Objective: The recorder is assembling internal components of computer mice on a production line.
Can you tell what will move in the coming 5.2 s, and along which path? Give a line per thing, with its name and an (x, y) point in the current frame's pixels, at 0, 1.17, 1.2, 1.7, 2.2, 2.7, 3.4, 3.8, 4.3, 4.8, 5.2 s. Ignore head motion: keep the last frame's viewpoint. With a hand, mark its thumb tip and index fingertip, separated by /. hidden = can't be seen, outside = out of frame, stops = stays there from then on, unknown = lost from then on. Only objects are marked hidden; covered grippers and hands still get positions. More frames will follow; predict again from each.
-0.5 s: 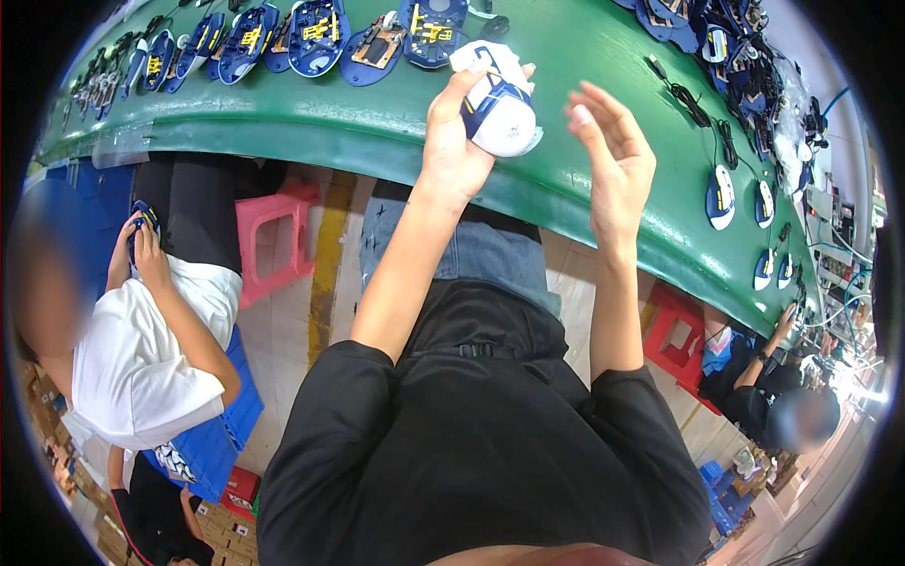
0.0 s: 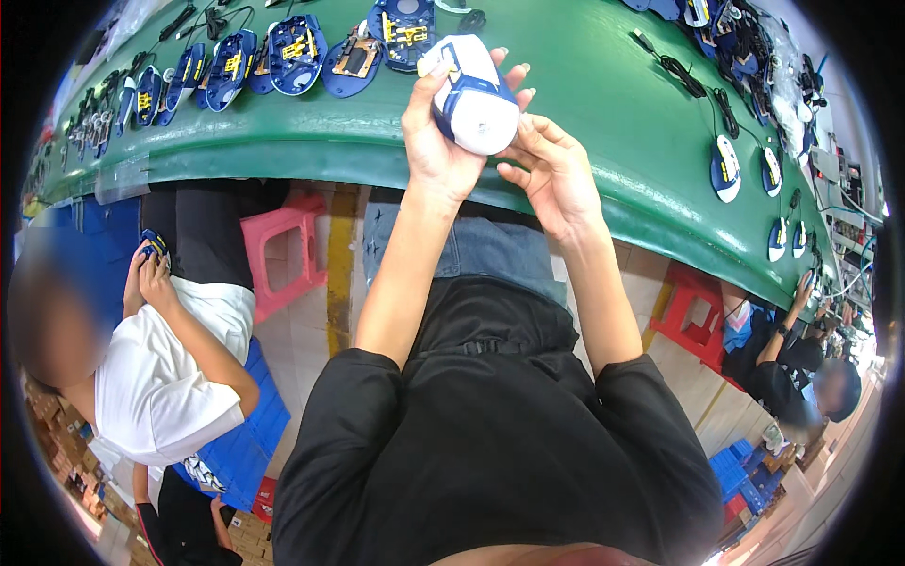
white and blue assembled mouse: (474, 96) (502, 107) (504, 105) (514, 119) (530, 116) (552, 88) (674, 130) stops
blue mouse base with circuit board: (352, 61) (352, 61) (352, 61) (352, 61) (352, 61) (352, 61) (377, 60) (393, 46) (413, 103) (408, 113) (405, 113)
blue mouse shell with yellow inserts: (407, 31) (407, 31) (407, 31) (407, 31) (407, 31) (407, 31) (407, 31) (552, 18) (560, 32) stops
curved white plastic strip: hidden hidden hidden hidden hidden hidden (467, 4) (467, 4) (467, 4) (467, 4) (456, 55)
left hand: (437, 68)/(478, 45) (419, 72)/(501, 43) (420, 70)/(502, 42) (445, 105)/(496, 74) (509, 69)/(526, 63) (500, 41)/(537, 54) (372, 57)/(355, 16) (402, 64)/(382, 36) (396, 71)/(425, 44) (421, 89)/(407, 72) (405, 89)/(407, 74)
right hand: (526, 121)/(515, 123) (501, 165)/(533, 118) (496, 164)/(537, 116) (515, 172)/(553, 132) (566, 149)/(552, 129) (604, 118)/(582, 106) (548, 70)/(568, 44) (572, 51)/(567, 24) (445, 80)/(444, 70) (443, 114)/(442, 110) (490, 8)/outside

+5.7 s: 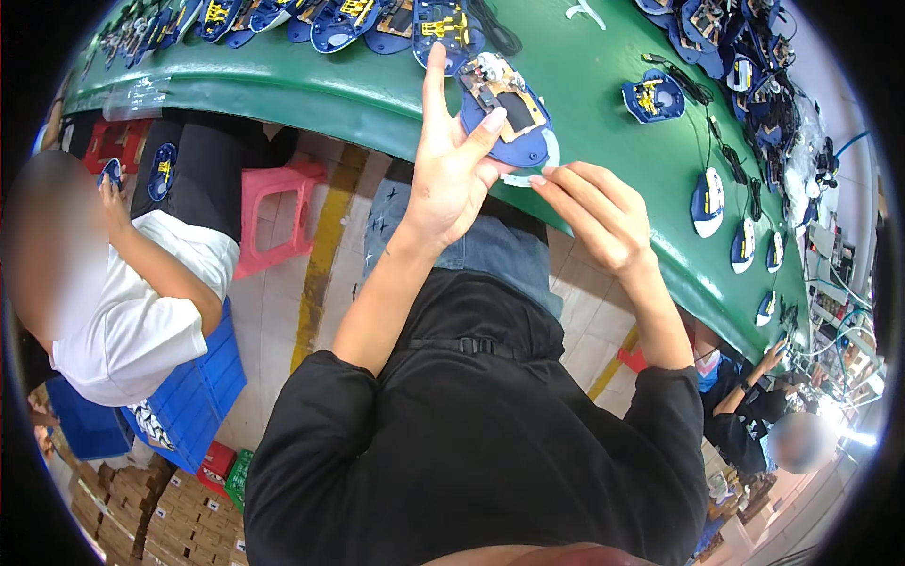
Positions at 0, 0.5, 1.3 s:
curved white plastic strip: (547, 164) (543, 150) (529, 171)
left hand: (499, 114)/(465, 56) (524, 152)/(460, 59) (521, 164)/(469, 59)
right hand: (563, 209)/(549, 177) (559, 193)/(543, 160) (542, 150)/(536, 142)

